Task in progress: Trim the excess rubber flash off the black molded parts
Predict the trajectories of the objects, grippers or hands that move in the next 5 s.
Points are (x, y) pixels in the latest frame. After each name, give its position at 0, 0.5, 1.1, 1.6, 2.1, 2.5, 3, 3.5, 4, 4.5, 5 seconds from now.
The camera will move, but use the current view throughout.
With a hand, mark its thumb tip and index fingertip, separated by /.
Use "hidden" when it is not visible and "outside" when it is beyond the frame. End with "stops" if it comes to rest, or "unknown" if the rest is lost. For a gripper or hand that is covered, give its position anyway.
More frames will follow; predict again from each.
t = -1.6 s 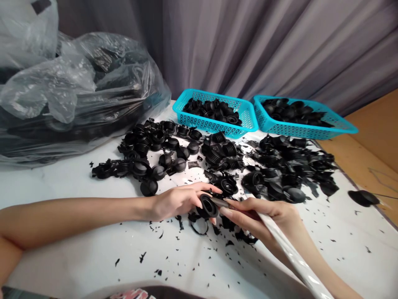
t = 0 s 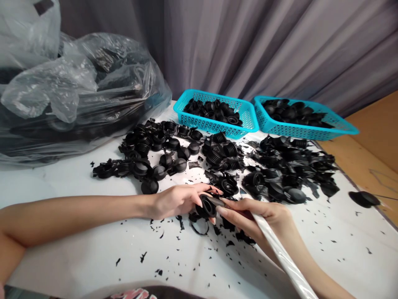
black ribbed rubber part: (207, 206) (207, 209) (208, 204) (210, 193) (195, 199) (199, 203) (205, 206) (202, 206) stops
pink thread snips: (231, 208) (244, 195) (236, 193) (247, 194) (235, 189) (266, 193) (256, 207) (248, 212) (245, 217) stops
long white-wrapped trimming knife: (280, 252) (304, 241) (255, 219) (287, 230) (246, 206) (299, 225) (298, 239) (294, 243) (289, 245) (287, 244) (286, 247)
left hand: (202, 205)/(226, 196) (200, 206)/(226, 200) (200, 222)/(229, 181) (207, 214)/(226, 182) (189, 224)/(206, 188) (209, 199)/(221, 207) (218, 203)/(216, 204) (217, 207)/(214, 204) (214, 209)/(210, 203) stops
right hand: (221, 209)/(216, 214) (234, 197)/(232, 197) (235, 193)/(228, 188) (247, 185)/(240, 184) (238, 190)/(232, 192) (259, 199)/(259, 195) (246, 215)/(240, 203) (238, 220)/(236, 212) (236, 224)/(236, 225) (236, 223)/(238, 221) (233, 221)/(234, 219)

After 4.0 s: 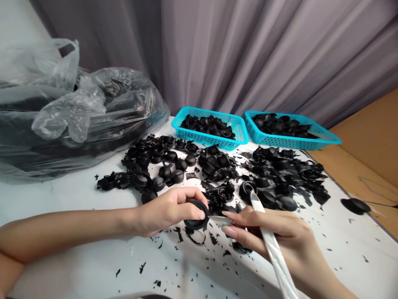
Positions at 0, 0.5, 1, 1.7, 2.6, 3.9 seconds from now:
long white-wrapped trimming knife: (272, 247) (271, 246) (269, 248) (264, 250) (261, 246) (258, 250)
right hand: (227, 228)/(228, 230) (227, 229)/(229, 227) (225, 227)/(226, 225) (227, 230)/(220, 222) (222, 220)/(219, 215) (220, 223)/(217, 219)

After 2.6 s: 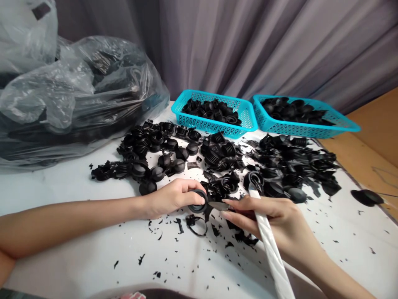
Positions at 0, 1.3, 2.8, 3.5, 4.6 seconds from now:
black ribbed rubber part: (198, 201) (196, 202) (198, 203) (204, 197) (225, 214)
pink thread snips: (235, 209) (233, 212) (234, 210) (256, 191) (279, 202)
long white-wrapped trimming knife: (269, 243) (265, 247) (267, 246) (288, 229) (355, 272)
left hand: (207, 201)/(206, 200) (206, 205)/(205, 205) (206, 203)/(204, 202) (203, 181)/(219, 192) (223, 226)/(227, 210)
right hand: (226, 214)/(222, 208) (223, 216)/(219, 212) (223, 214)/(220, 211) (233, 193)/(257, 205) (240, 217)/(250, 219)

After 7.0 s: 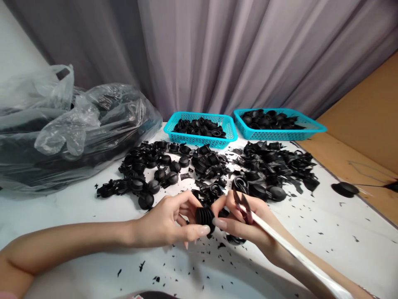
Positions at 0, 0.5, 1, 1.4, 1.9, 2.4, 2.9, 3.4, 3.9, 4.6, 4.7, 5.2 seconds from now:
black ribbed rubber part: (205, 218) (206, 219) (201, 215) (170, 186) (166, 191) (167, 200) (185, 211) (185, 215) (186, 218) (186, 223) stops
pink thread snips: (244, 206) (245, 199) (237, 205) (209, 225) (206, 229) (215, 235) stops
long white-wrapped trimming knife: (292, 251) (296, 239) (283, 247) (224, 240) (222, 241) (298, 248) (245, 185) (227, 180) (229, 182) (224, 195) (225, 196) (228, 213)
left hand: (210, 230)/(202, 217) (204, 222)/(198, 218) (194, 215)/(192, 218) (166, 188)/(162, 194) (164, 193)/(158, 199) (162, 200)/(155, 203) (181, 211)/(174, 212) (183, 211)/(178, 215) (183, 214)/(177, 219) (185, 218)/(175, 224) (185, 218)/(175, 225) (185, 222)/(175, 228)
right hand: (213, 220)/(229, 222) (217, 216)/(220, 217) (212, 216)/(223, 220) (212, 218)/(211, 223) (209, 227)/(205, 223) (226, 202)/(203, 202) (193, 195)/(203, 207) (189, 196)/(206, 204) (189, 201)/(208, 208) (187, 206)/(207, 215) (187, 207)/(205, 217) (187, 209)/(195, 225)

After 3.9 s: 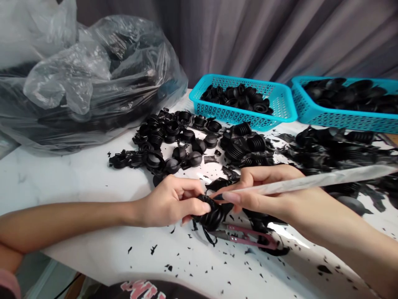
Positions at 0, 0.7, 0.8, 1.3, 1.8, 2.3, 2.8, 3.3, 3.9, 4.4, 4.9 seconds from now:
black ribbed rubber part: (211, 213) (212, 220) (212, 220) (212, 223) (212, 222) (211, 223) (211, 224) (209, 222) (211, 222) (211, 225) (213, 231)
long white-wrapped trimming knife: (305, 182) (299, 204) (299, 205) (299, 234) (317, 201) (318, 201) (317, 200) (313, 238) (310, 199) (310, 204) (312, 235)
left hand: (209, 207)/(198, 210) (210, 213)/(197, 218) (210, 213)/(197, 220) (209, 216)/(196, 222) (206, 215)/(197, 225) (202, 214)/(202, 217) (202, 216)/(204, 219) (202, 211)/(202, 217) (204, 213)/(192, 225) (207, 216)/(196, 228) (205, 219)/(200, 231)
right hand: (221, 194)/(248, 207) (220, 202)/(251, 221) (220, 203)/(247, 222) (218, 205)/(227, 228) (232, 205)/(269, 228) (234, 210)/(269, 230) (233, 211)/(266, 232) (229, 210)/(236, 233) (223, 203)/(260, 222) (223, 206)/(257, 230) (223, 197)/(215, 205)

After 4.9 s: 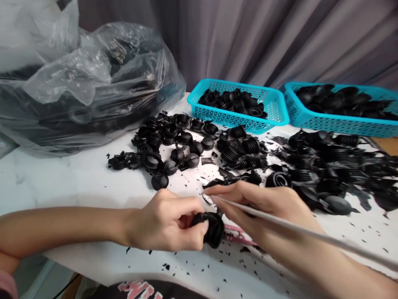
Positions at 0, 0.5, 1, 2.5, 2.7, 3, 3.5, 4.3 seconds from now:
black ribbed rubber part: (210, 229) (233, 89) hidden (240, 84) stops
long white-wrapped trimming knife: (298, 230) (354, 121) (344, 126) (330, 125) (331, 124) (344, 122) hidden outside
black ribbed rubber part: hidden (244, 203) (244, 203) (244, 203) (249, 199) (258, 193) (251, 167) (244, 173)
left hand: (202, 217)/(197, 229) (233, 97)/(237, 73) (206, 99)/(203, 86) (245, 150)/(249, 149) (250, 220)/(257, 206) (268, 212)/(270, 193) (266, 179)/(264, 175) (263, 186)/(243, 180)
right hand: (219, 196)/(212, 204) (286, 116)/(294, 127) (292, 110)/(282, 109) (284, 113)/(274, 111) (283, 113)/(274, 111) (294, 106)/(283, 105) (296, 155)/(314, 174) (280, 162)/(287, 178)

